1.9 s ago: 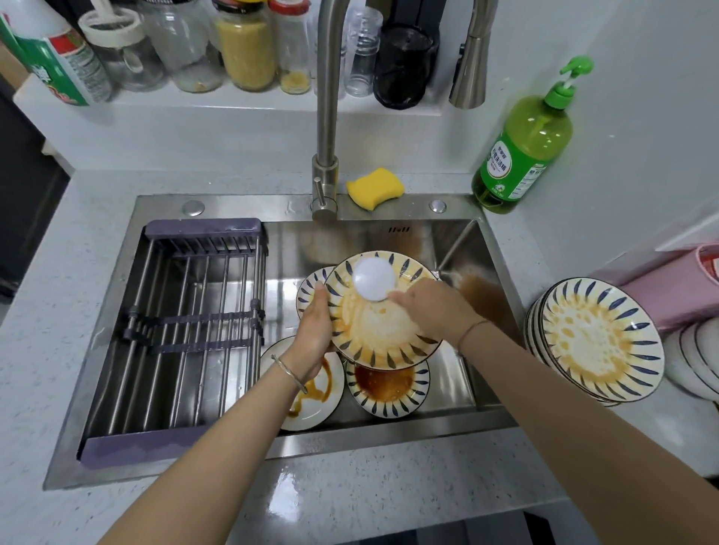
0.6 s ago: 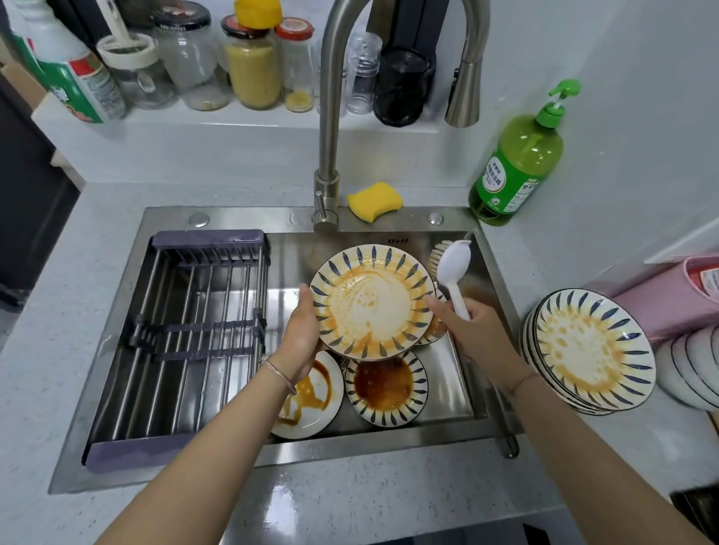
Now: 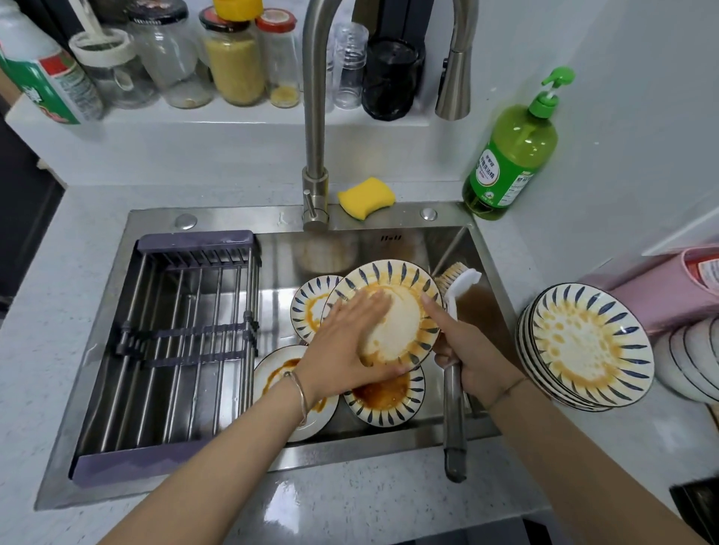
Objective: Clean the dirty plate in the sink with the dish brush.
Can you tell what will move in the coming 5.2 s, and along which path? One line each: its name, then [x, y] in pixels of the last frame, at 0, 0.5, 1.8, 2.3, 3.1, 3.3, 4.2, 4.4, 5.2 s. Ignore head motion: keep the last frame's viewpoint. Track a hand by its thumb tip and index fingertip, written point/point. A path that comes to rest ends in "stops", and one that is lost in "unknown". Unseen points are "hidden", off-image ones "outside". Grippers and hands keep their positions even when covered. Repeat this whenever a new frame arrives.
white dish brush with grey handle: [457, 287] [456, 282] [404, 262] [363, 284] [398, 255] [431, 281] [427, 291] [438, 277] [425, 290]
blue-striped plate with light sauce smears: [384, 316] [376, 313] [371, 311] [373, 315] [371, 311] [363, 305] [357, 295] [361, 292] [360, 282]
left hand: [408, 369]/[393, 292] [409, 368]/[415, 297] [378, 310]/[369, 274] [381, 312]/[370, 282] [372, 306]/[363, 267] [362, 300]/[347, 267] [340, 287]/[332, 267] [341, 283]/[335, 268] [344, 277]/[341, 276]
right hand: [417, 296]/[428, 324] [413, 289]/[419, 315] [419, 271]/[433, 303] [389, 282]/[403, 301] [413, 266]/[430, 302] [439, 293]/[443, 329] [438, 305]/[439, 343] [445, 292]/[442, 331] [433, 309]/[439, 344]

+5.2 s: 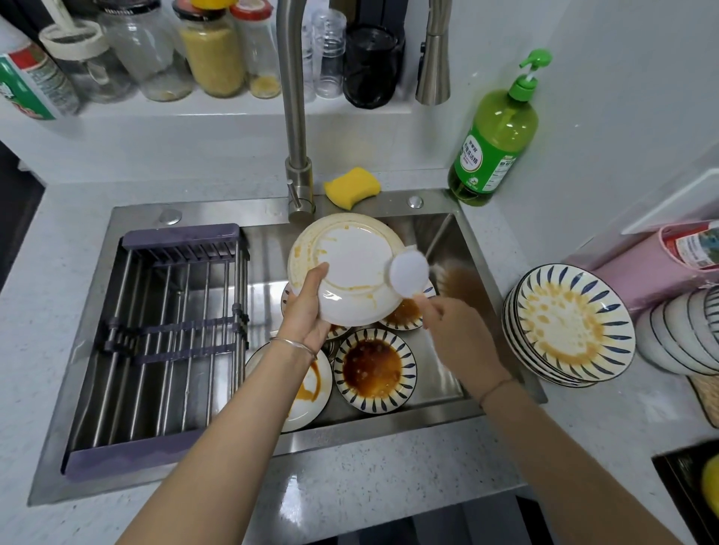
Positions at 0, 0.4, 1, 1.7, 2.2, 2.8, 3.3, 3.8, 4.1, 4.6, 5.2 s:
white dish brush with grey handle: [409, 274] [402, 285] [453, 255] [441, 235] [358, 315] [381, 297] [395, 296] [417, 272] [390, 265] [365, 301] [373, 262]
blue-striped plate with light sauce smears: [347, 270] [347, 262] [368, 271] [357, 279] [358, 257] [345, 264] [345, 272] [353, 281] [355, 288] [352, 291] [363, 305]
left hand: [330, 265]/[328, 265] [332, 262]/[335, 261] [348, 269]/[355, 265] [332, 268]/[334, 263] [336, 256]/[343, 258] [330, 265]/[335, 265] [327, 270]/[331, 269] [333, 277]/[339, 275] [318, 272]/[335, 273] [316, 272]/[335, 275] [323, 283]/[342, 284]
right hand: [417, 292]/[424, 327] [411, 302]/[420, 341] [405, 276]/[409, 281] [435, 256]/[427, 286] [377, 327]/[383, 356] [394, 312]/[402, 347] [408, 310]/[415, 343] [425, 288]/[430, 323] [408, 279]/[425, 315] [384, 303]/[406, 329] [386, 270]/[410, 296]

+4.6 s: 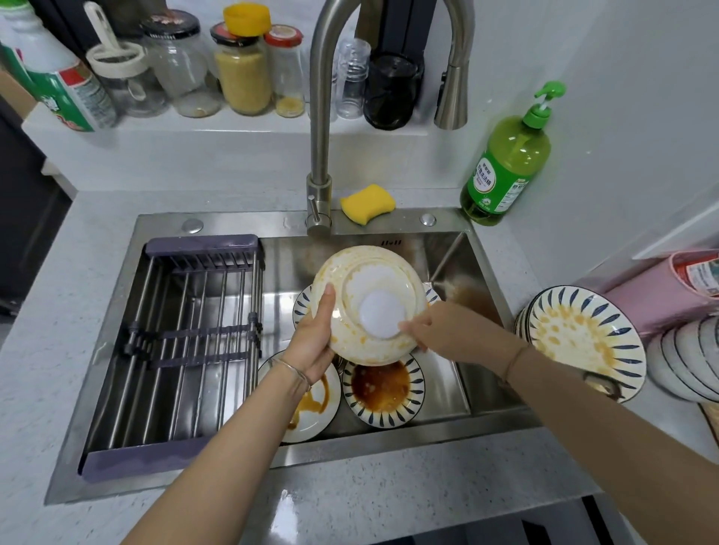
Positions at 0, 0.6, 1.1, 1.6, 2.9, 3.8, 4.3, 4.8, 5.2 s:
white dish brush with grey handle: [382, 315] [390, 277] [394, 302] [366, 305] [405, 270] [558, 254] [688, 285] [657, 315] [652, 319]
blue-striped plate with light sauce smears: [368, 305] [379, 319] [372, 316] [377, 318] [383, 318] [469, 312] [601, 312] [610, 332] [602, 339]
left hand: [335, 285]/[351, 288] [340, 295]/[358, 297] [335, 292]/[352, 293] [338, 295]/[356, 295] [340, 293]/[362, 296] [422, 287]/[435, 280] [553, 248]/[537, 244] [573, 271]/[580, 281] [565, 281]/[568, 282]
right hand: [400, 318]/[421, 344] [403, 285]/[426, 311] [410, 307]/[430, 332] [394, 302]/[394, 322] [413, 286]/[416, 322] [539, 277]/[516, 300] [657, 313]/[648, 307] [632, 345]/[641, 326] [621, 349]/[630, 335]

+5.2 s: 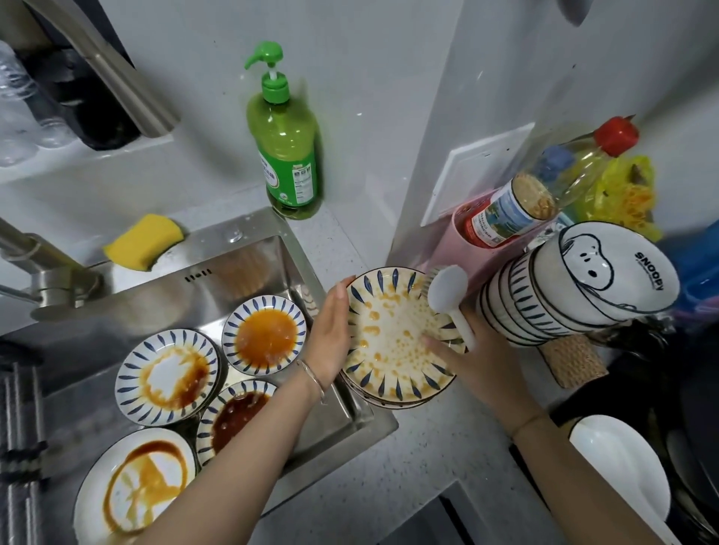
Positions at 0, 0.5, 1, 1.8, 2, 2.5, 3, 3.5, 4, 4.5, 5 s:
white dish brush with grey handle: [447, 291] [379, 272] [215, 312] [231, 317] [229, 318] [185, 340] [144, 400] [149, 363] [163, 409] [140, 377] [112, 386]
blue-striped plate with dark brown sauce: [239, 423] [239, 423] [239, 423] [263, 422] [246, 414] [163, 386] [149, 368] [146, 370] [165, 367] [178, 372] [186, 370]
left hand: [343, 285]/[363, 275] [276, 311]/[276, 296] [184, 403]/[189, 410] [233, 405]/[233, 411] [227, 384]/[226, 380] [89, 381]/[128, 381] [44, 379]/[103, 363] [57, 388]/[101, 368] [78, 383]/[134, 368] [86, 385]/[140, 369] [89, 388]/[152, 374]
right hand: [419, 340]/[438, 311] [347, 328]/[367, 326] [197, 351]/[206, 351] [216, 350]/[229, 359] [218, 353]/[235, 362] [200, 346]/[214, 384] [161, 385]/[201, 396] [167, 358]/[201, 374] [176, 391]/[217, 399] [151, 369]/[188, 377] [135, 374]/[167, 398]

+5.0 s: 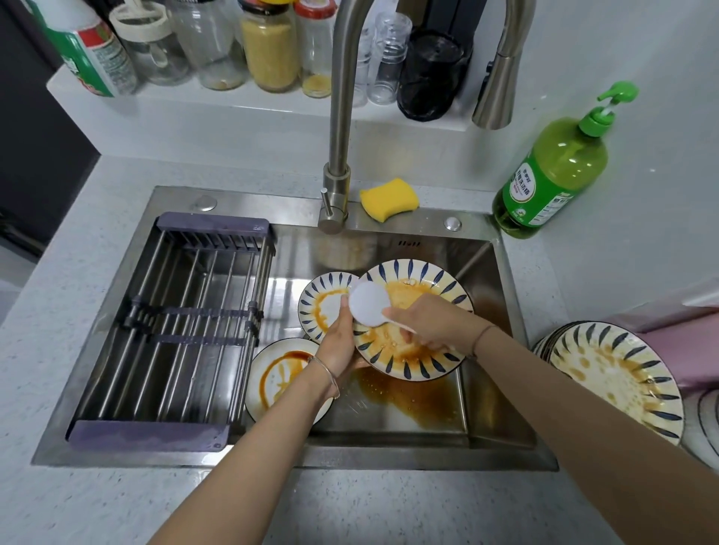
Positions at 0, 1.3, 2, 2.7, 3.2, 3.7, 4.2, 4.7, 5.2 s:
white dish brush with grey handle: [370, 303] [365, 317] [393, 341] [425, 312] [396, 314] [400, 297] [415, 283] [412, 269] [414, 283]
blue-striped plate with dark brown sauce: [411, 319] [395, 296] [382, 308] [393, 325] [415, 345] [416, 340] [402, 321] [387, 294] [390, 311]
left hand: [345, 295]/[372, 307] [333, 277]/[358, 284] [324, 282]/[348, 286] [333, 294]/[358, 303] [355, 305]/[379, 317] [355, 304]/[378, 315] [341, 289]/[368, 301] [328, 256]/[355, 268] [331, 276]/[360, 284]
right hand: [387, 303]/[407, 335] [379, 326]/[397, 361] [406, 342]/[432, 376] [445, 312]/[452, 338] [417, 318]/[429, 342] [428, 309]/[431, 310] [448, 301]/[437, 272] [440, 291]/[431, 270] [435, 312]/[433, 295]

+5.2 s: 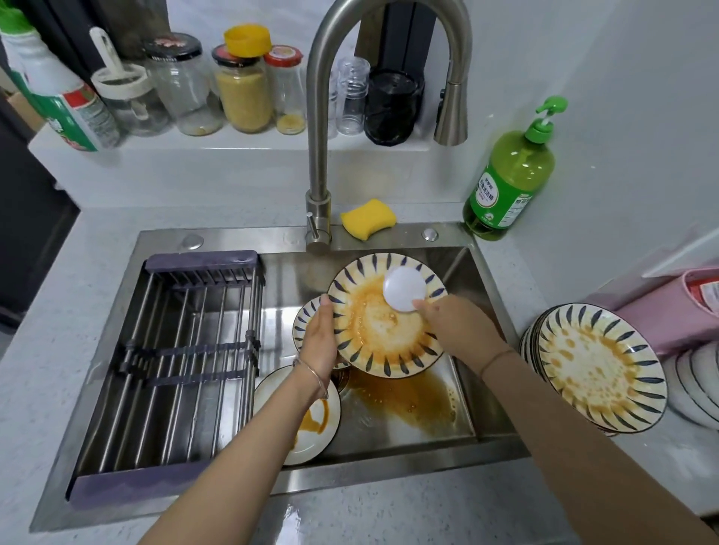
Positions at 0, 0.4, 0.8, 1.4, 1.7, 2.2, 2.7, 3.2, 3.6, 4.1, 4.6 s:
white dish brush with grey handle: [404, 289] [395, 290] [370, 301] [399, 292] [374, 353] [453, 293] [446, 308] [454, 324] [439, 297] [358, 317] [381, 289]
blue-striped plate with dark brown sauce: [388, 315] [397, 327] [394, 331] [389, 336] [368, 320] [353, 320] [371, 328] [377, 335] [357, 340] [357, 352] [354, 343]
right hand: [428, 313]/[424, 299] [428, 314]/[409, 280] [385, 307]/[401, 335] [410, 301]/[424, 331] [389, 356]/[410, 390] [420, 324]/[433, 341] [410, 326]/[403, 340] [408, 331]/[405, 348] [430, 310]/[408, 346] [379, 323]/[384, 350] [392, 297]/[400, 328]

